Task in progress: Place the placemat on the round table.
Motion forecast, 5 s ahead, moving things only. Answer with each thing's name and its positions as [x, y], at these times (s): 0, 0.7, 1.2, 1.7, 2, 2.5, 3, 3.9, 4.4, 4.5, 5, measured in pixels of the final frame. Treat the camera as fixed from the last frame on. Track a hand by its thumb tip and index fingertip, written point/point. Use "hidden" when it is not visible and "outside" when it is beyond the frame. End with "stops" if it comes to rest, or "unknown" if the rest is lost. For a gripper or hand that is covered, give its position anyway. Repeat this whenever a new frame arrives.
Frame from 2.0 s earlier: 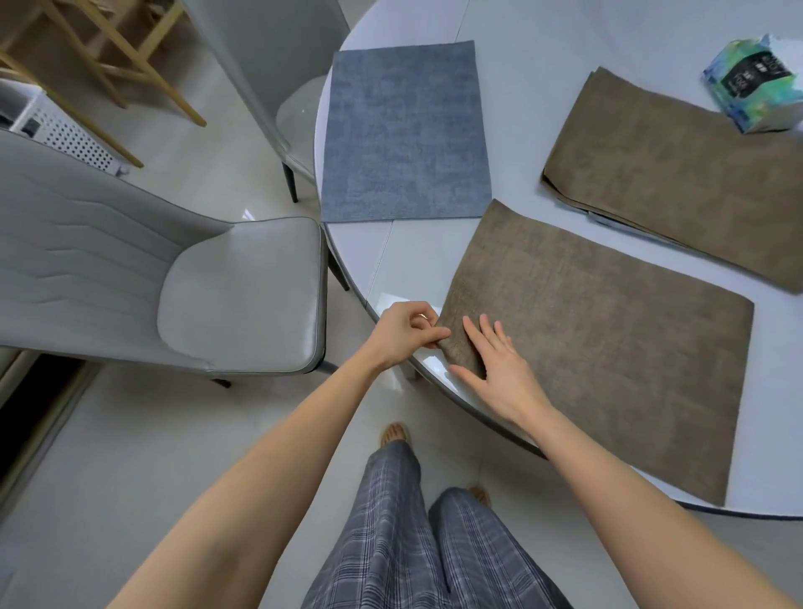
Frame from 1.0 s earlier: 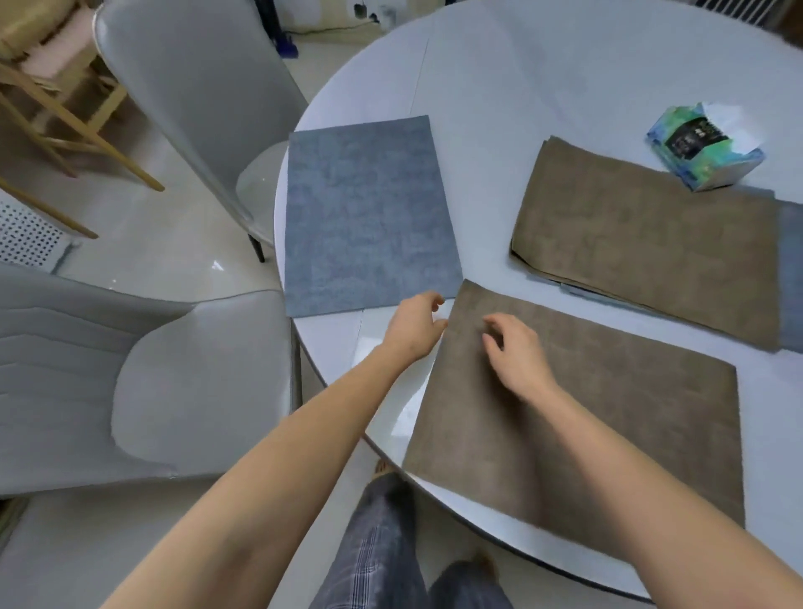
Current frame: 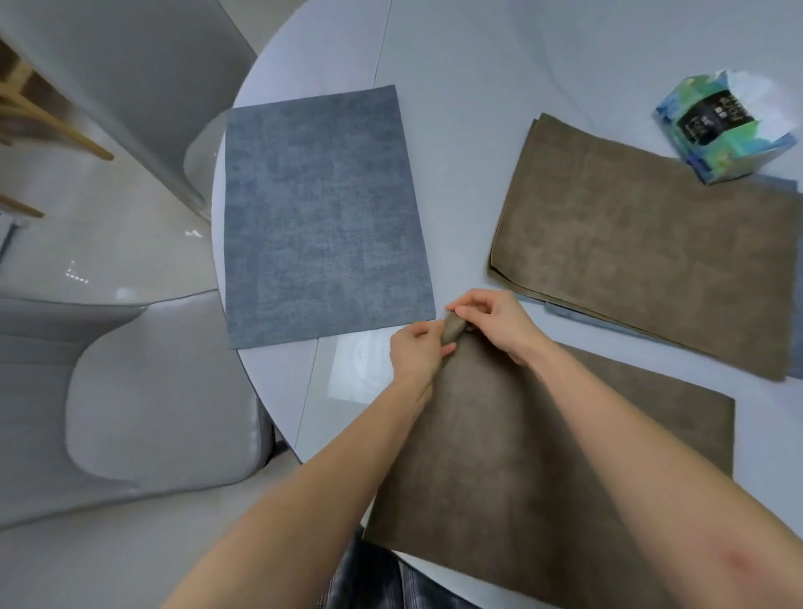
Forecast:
brown placemat: [646, 245] [646, 245] [646, 245] [646, 245] [646, 245] [646, 245] [646, 245] [646, 245] [658, 220] [666, 220] [735, 210]
left hand: [441, 323]/[450, 334] [436, 327]/[443, 324] [434, 324]/[438, 317] [453, 353]/[444, 306] [487, 348]/[484, 301] [646, 494]/[677, 396] [676, 445]/[660, 380] [735, 323]/[751, 331] [731, 310]/[717, 314] [732, 312]/[714, 317] [781, 283]/[793, 211]
right hand: [454, 311]/[445, 313] [449, 319]/[439, 312] [445, 315]/[438, 310] [469, 357]/[464, 312] [512, 363]/[515, 330] [732, 425]/[738, 389] [731, 434]/[722, 392] [770, 357]/[762, 300] [773, 317]/[755, 284] [779, 307]/[765, 298] outside

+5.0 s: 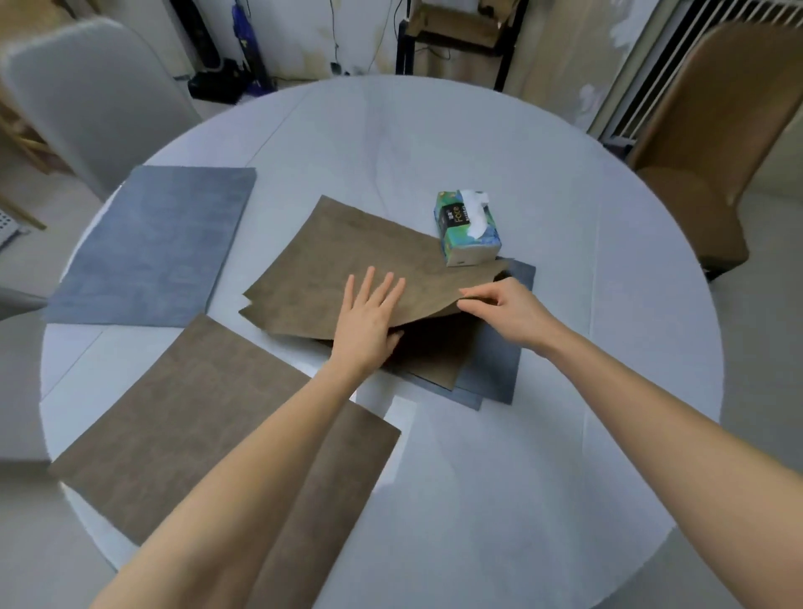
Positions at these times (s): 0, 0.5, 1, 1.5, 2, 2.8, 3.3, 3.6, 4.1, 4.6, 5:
brown placemat: [370, 270] [453, 412] [521, 494] [549, 477] [566, 486] [548, 484] [548, 478] [560, 479] [556, 482] [564, 474] [563, 472]
left hand: [399, 327]/[399, 275] [493, 470]/[505, 413] [577, 562]/[591, 502] [585, 548]/[598, 496] [546, 526]/[514, 494] [395, 453]/[407, 449] [399, 443]/[409, 436] [408, 443]/[420, 436] [425, 534]/[419, 531] outside outside/[489, 605]
right hand: [457, 301]/[454, 300] [573, 411]/[600, 430] [671, 483]/[640, 468] [708, 486]/[673, 456] [622, 484]/[598, 461] [401, 437]/[424, 434] [421, 418]/[391, 409] [420, 429]/[407, 426] [395, 439]/[413, 441] [426, 507]/[393, 472] [500, 569]/[472, 533]

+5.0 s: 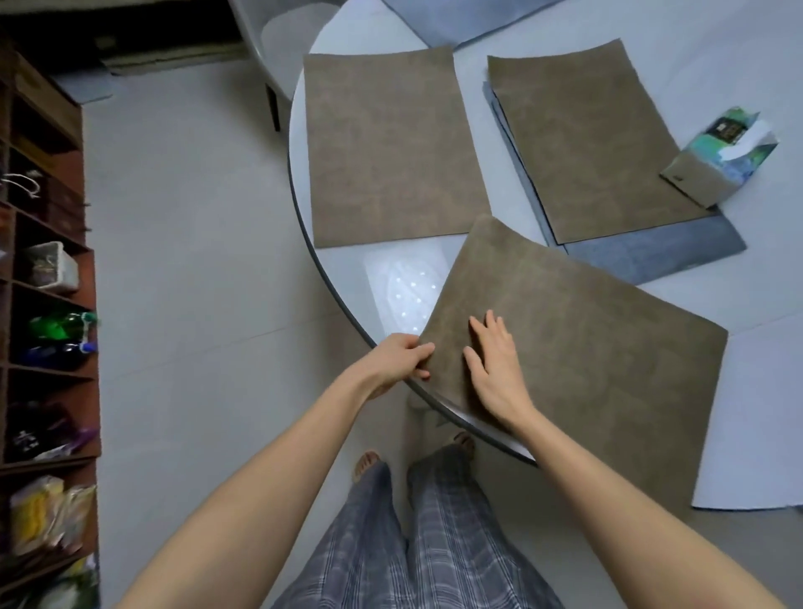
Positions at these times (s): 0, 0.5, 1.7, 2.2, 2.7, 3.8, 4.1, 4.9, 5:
brown placemat: [580, 358] [576, 358] [566, 357] [566, 357] [566, 357] [569, 353] [570, 355] [566, 348] [567, 350]
left hand: [430, 344]/[438, 357] [436, 335]/[446, 332] [449, 368]/[452, 330] [453, 301]/[452, 267] [520, 264]/[495, 223] [616, 429]/[596, 375] [621, 428]/[600, 373] [627, 421]/[607, 365] [619, 417]/[600, 364]
right hand: [468, 347]/[473, 317] [449, 362]/[463, 321] [454, 375]/[470, 340] [481, 345]/[500, 322] [515, 334]/[534, 303] [693, 381]/[715, 384] [692, 394]/[714, 413] [698, 382]/[718, 378] [684, 379]/[723, 355]

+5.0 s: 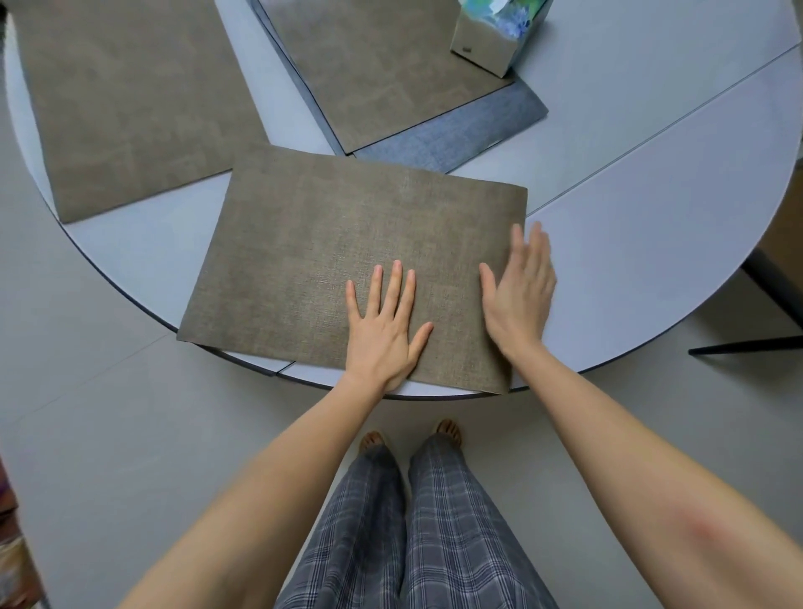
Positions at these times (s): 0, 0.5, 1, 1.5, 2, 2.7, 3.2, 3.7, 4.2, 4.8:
brown placemat: [379, 57] [379, 57] [379, 57] [379, 57] [379, 57] [379, 57] [379, 57] [379, 57] [378, 31] outside
left hand: [429, 321]/[406, 272] [427, 324]/[408, 274] [389, 301]/[384, 266] [264, 300]/[187, 281] [194, 266]/[189, 300] [229, 338]/[194, 302] [339, 215]/[329, 200] [351, 101]/[325, 102] [334, 98]/[329, 119] [294, 31]/[307, 67]
right hand: [486, 265]/[519, 230] [462, 298]/[480, 258] [436, 293]/[452, 251] [315, 328]/[314, 284] [314, 328]/[314, 283] [309, 329]/[310, 284] [406, 199]/[410, 185] [431, 119]/[424, 96] [414, 117]/[384, 90] outside

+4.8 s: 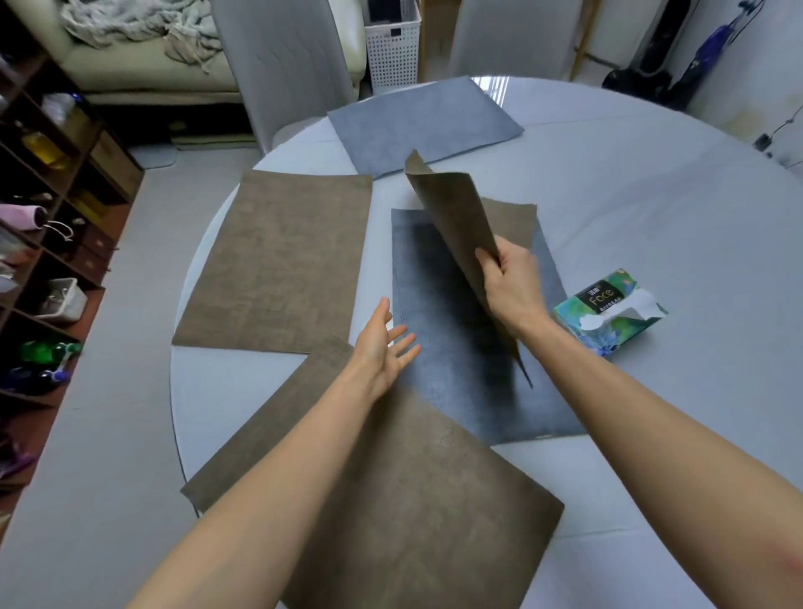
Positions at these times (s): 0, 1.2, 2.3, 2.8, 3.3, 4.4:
brown placemat: [470, 239] [634, 480] [775, 548] [777, 558] [772, 548] [785, 548]
left hand: [392, 302]/[397, 314] [613, 547]/[572, 527] outside outside/[781, 541] outside/[792, 546] outside/[794, 544]
right hand: [484, 251]/[470, 257] outside/[782, 414] outside outside outside outside

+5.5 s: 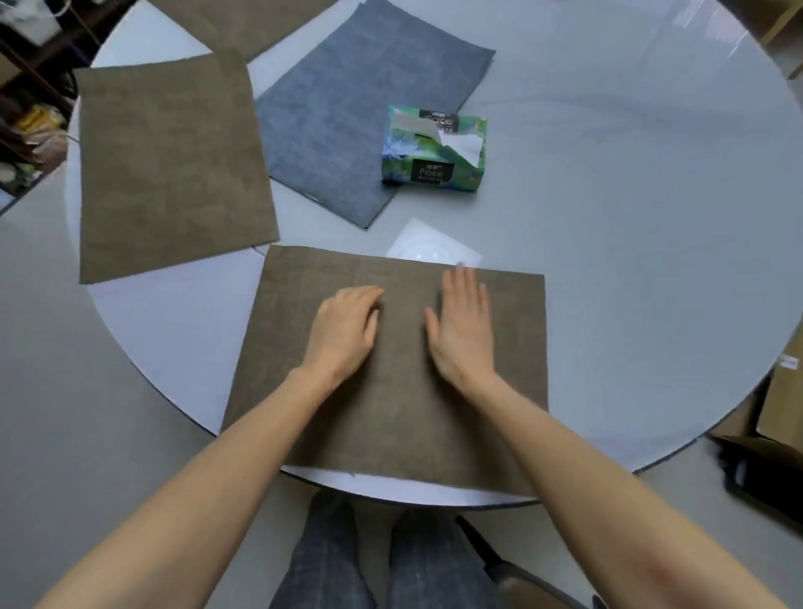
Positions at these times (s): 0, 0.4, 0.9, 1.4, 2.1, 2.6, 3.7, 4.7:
green and blue tissue pack: [434, 149] [434, 149] [434, 149] [434, 149] [434, 149] [434, 149] [457, 149] [464, 141]
blue placemat: [364, 107] [364, 107] [364, 107] [364, 107] [364, 107] [364, 107] [372, 107] [407, 25]
left hand: [375, 308]/[380, 285] [314, 276]/[304, 235] [304, 405]/[310, 360] [377, 435]/[354, 378] [365, 410]/[355, 374] [312, 193]/[314, 202] [344, 168]/[341, 172] outside
right hand: [431, 306]/[452, 272] [360, 337]/[380, 301] [358, 337]/[382, 302] [422, 430]/[451, 396] [484, 410]/[500, 401] [398, 200]/[403, 187] [432, 195]/[423, 192] outside

